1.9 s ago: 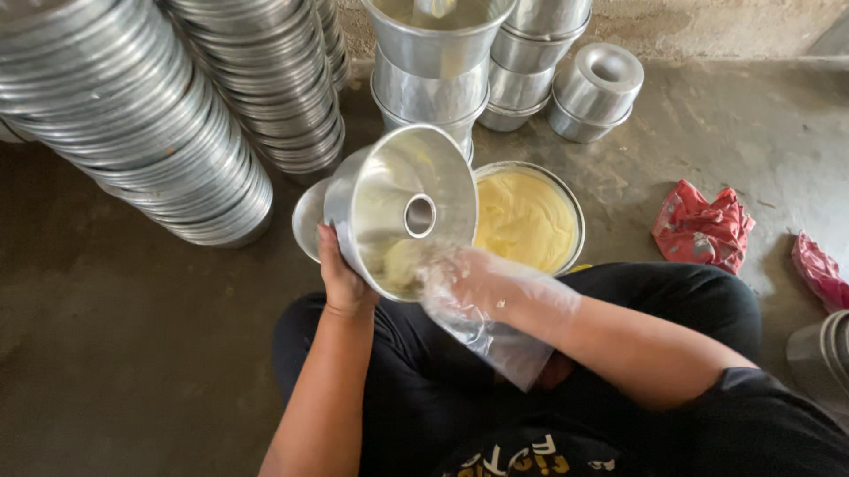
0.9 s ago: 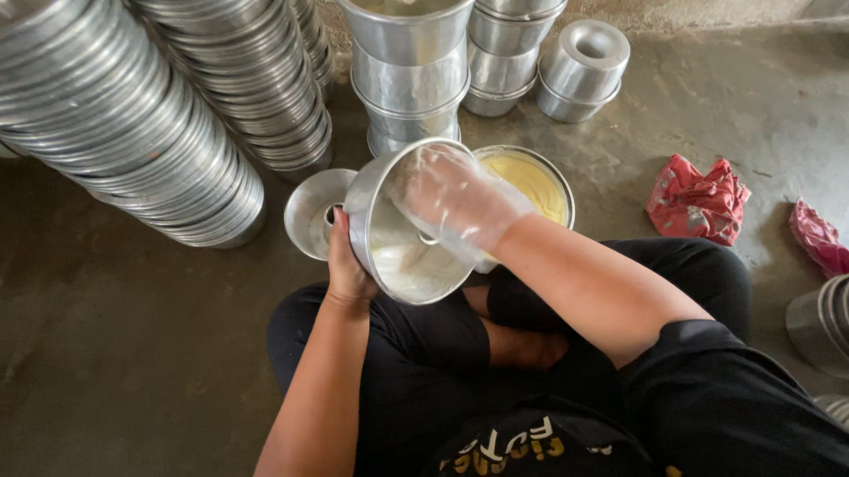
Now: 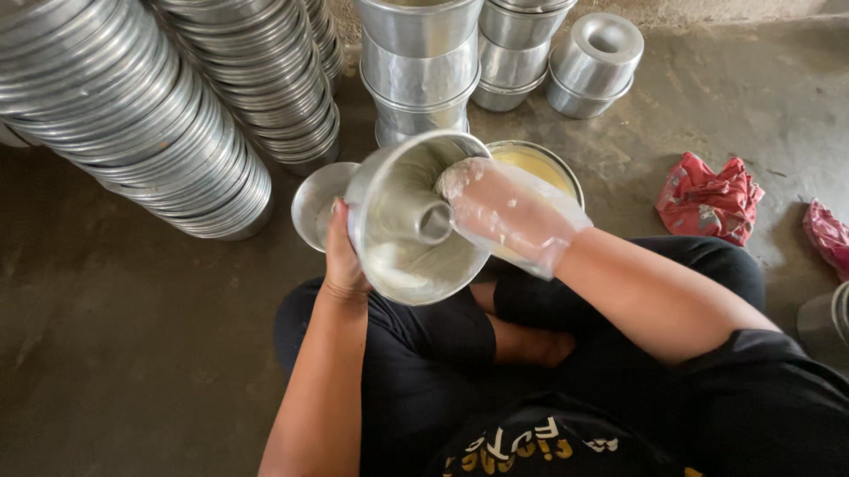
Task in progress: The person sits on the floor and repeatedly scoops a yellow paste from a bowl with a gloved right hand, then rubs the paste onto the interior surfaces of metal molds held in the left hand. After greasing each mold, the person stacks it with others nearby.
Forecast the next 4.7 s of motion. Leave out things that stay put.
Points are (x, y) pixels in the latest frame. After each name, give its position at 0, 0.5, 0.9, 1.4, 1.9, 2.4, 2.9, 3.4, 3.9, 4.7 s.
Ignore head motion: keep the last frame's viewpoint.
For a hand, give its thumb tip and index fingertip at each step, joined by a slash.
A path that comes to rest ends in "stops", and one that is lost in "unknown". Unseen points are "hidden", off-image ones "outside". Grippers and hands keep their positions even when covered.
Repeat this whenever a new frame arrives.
aluminum tube cake mold: (418, 219) (428, 217) (402, 205) (427, 210) (446, 239) (412, 208) (394, 198) (443, 180) (562, 121) (613, 47)
left hand: (334, 199)/(376, 184) (342, 203)/(391, 194) (321, 206)/(361, 180) (347, 199)/(390, 194) (372, 189)/(418, 191) (337, 210)/(374, 189) (319, 211)/(357, 186) (434, 219)/(428, 207) (512, 149)/(543, 144) (548, 142)/(548, 130)
right hand: (459, 199)/(456, 198) (410, 266)/(404, 266) (414, 191)/(394, 172) (401, 245)/(379, 230) (440, 195)/(422, 181) (435, 263)/(418, 254) (425, 266)/(409, 259) (473, 254)/(461, 243) (597, 151)/(591, 141) (621, 66)/(617, 60)

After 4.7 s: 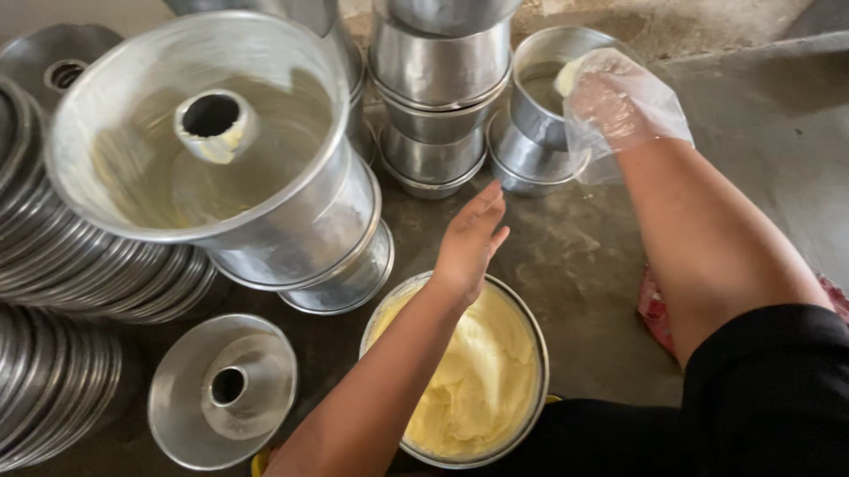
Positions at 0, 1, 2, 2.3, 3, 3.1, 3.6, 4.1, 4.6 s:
aluminum tube cake mold: (223, 390) (248, 336) (148, 286) (231, 306) (297, 319) (307, 328) (303, 361) (311, 342) (342, 345)
left hand: (497, 206)/(498, 186) (213, 347)/(183, 361) (92, 362)/(149, 297) (166, 360)/(188, 301) (303, 344)/(299, 301) (278, 353)/(302, 310) (242, 371)/(299, 319) (275, 345)/(300, 317) (267, 309)/(318, 289)
right hand: (569, 105)/(564, 98) (410, 298)/(395, 299) (446, 299)/(433, 291) (464, 265)/(448, 252) (342, 352)/(321, 329) (335, 392)/(314, 373) (369, 379)/(352, 373) (368, 388)/(347, 386) (376, 259)/(363, 268)

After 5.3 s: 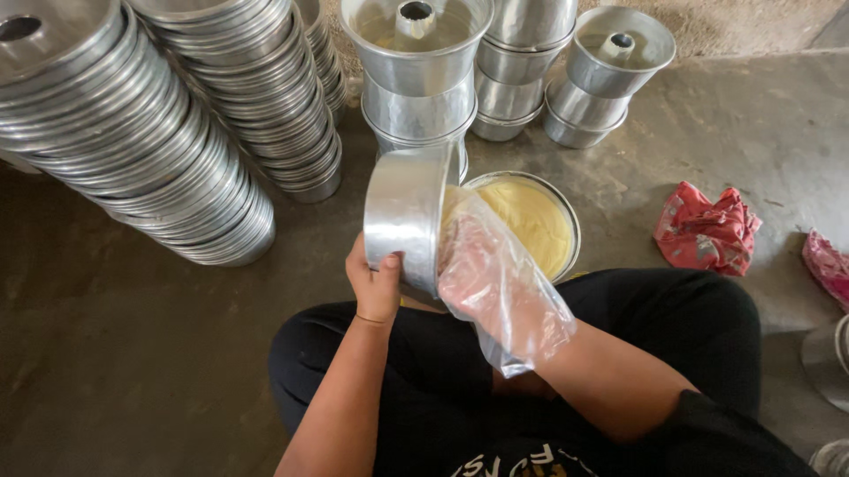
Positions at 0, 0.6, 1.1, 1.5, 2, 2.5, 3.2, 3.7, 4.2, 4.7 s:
aluminum tube cake mold: (411, 223) (426, 221) (395, 201) (383, 198) (384, 204) (391, 204) (401, 209) (427, 232) (411, 218) (425, 220)
left hand: (392, 255)/(395, 235) (408, 266)/(409, 239) (321, 239)/(357, 206) (300, 235)/(336, 198) (300, 232)/(340, 196) (304, 232)/(342, 196) (336, 247)/(377, 212) (372, 255)/(403, 235) (332, 229)/(370, 208) (388, 252)/(397, 226)
right hand: (448, 227)/(428, 224) (452, 216)/(436, 215) (451, 239)/(432, 222) (467, 236)/(451, 212) (474, 254)/(470, 212) (468, 244)/(452, 212) (484, 217)/(443, 205) (414, 234)/(396, 217) (391, 289)/(379, 279) (408, 264)/(397, 252)

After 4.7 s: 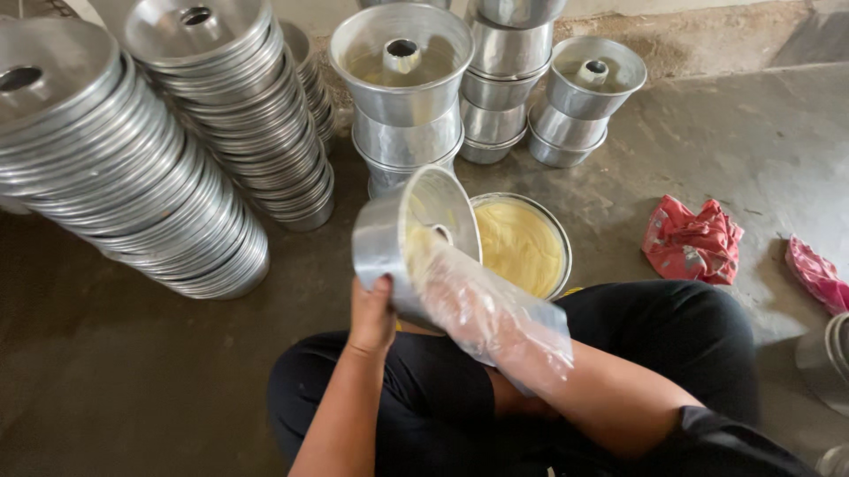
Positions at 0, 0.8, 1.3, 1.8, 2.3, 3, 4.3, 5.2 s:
aluminum tube cake mold: (415, 245) (429, 282) (405, 261) (418, 258) (410, 270) (406, 256) (426, 265) (408, 261)
left hand: (380, 278)/(388, 252) (355, 261)/(394, 252) (333, 264)/(372, 244) (343, 258)/(382, 240) (346, 274)/(377, 251) (332, 261)/(375, 247) (349, 264)/(393, 251) (325, 262)/(372, 241)
right hand: (401, 290)/(389, 279) (446, 254)/(434, 252) (397, 325)/(388, 322) (396, 291)/(388, 285) (416, 246)/(410, 245) (430, 303)/(436, 295) (400, 299)/(382, 288) (434, 323)/(412, 304)

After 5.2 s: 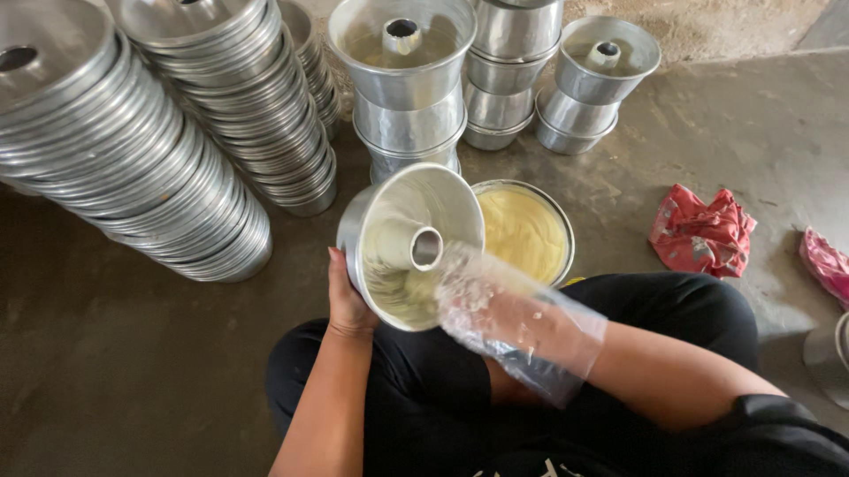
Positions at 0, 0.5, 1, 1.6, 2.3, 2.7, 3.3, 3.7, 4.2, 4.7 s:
aluminum tube cake mold: (413, 246) (427, 245) (481, 251) (465, 273) (447, 284) (453, 271) (389, 248) (400, 247) stops
left hand: (329, 247)/(377, 225) (355, 250)/(388, 232) (443, 294)/(450, 263) (446, 324)/(450, 297) (396, 288)/(424, 267) (382, 269)/(420, 259) (319, 247)/(370, 220) (314, 251)/(364, 224) (315, 257)/(359, 229) (330, 250)/(366, 227)
right hand: (437, 309)/(415, 289) (443, 259)/(428, 248) (493, 237)/(467, 244) (488, 287)/(477, 269) (485, 284)/(460, 280) (486, 271)/(457, 269) (528, 216)/(502, 197) (516, 233)/(501, 211) (448, 272)/(426, 272) (510, 247)/(459, 235)

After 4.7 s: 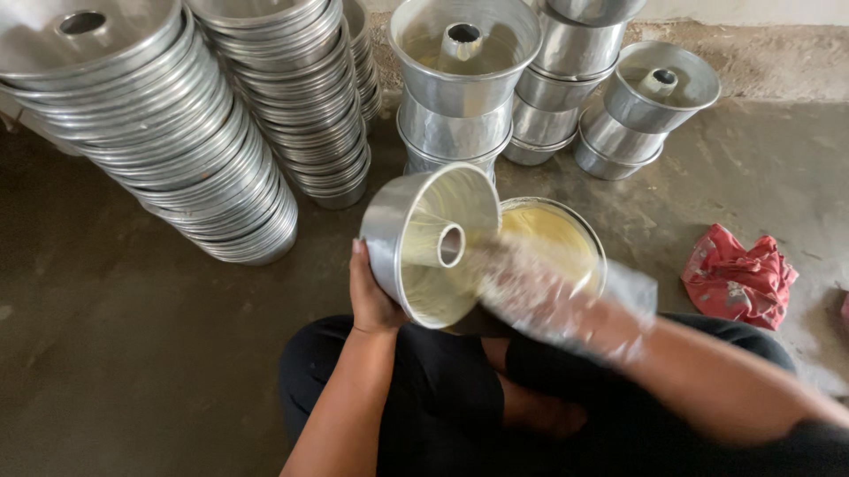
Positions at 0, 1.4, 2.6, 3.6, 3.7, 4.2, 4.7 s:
aluminum tube cake mold: (430, 245) (499, 262) (654, 57) (655, 63) stops
aluminum tube cake mold: (82, 25) (82, 25) (82, 25) (82, 25) (82, 25) (82, 25) (58, 39)
left hand: (355, 241)/(393, 223) (491, 314)/(477, 276) (675, 99)/(656, 59) (685, 114)/(682, 46) (691, 135)/(688, 79) (444, 219)/(450, 209) outside
right hand: (542, 263)/(488, 243) (494, 271)/(474, 240) (790, 137)/(794, 137) (790, 127)/(789, 131) (794, 123)/(794, 124) (674, 88)/(675, 85) (513, 178)/(511, 156)

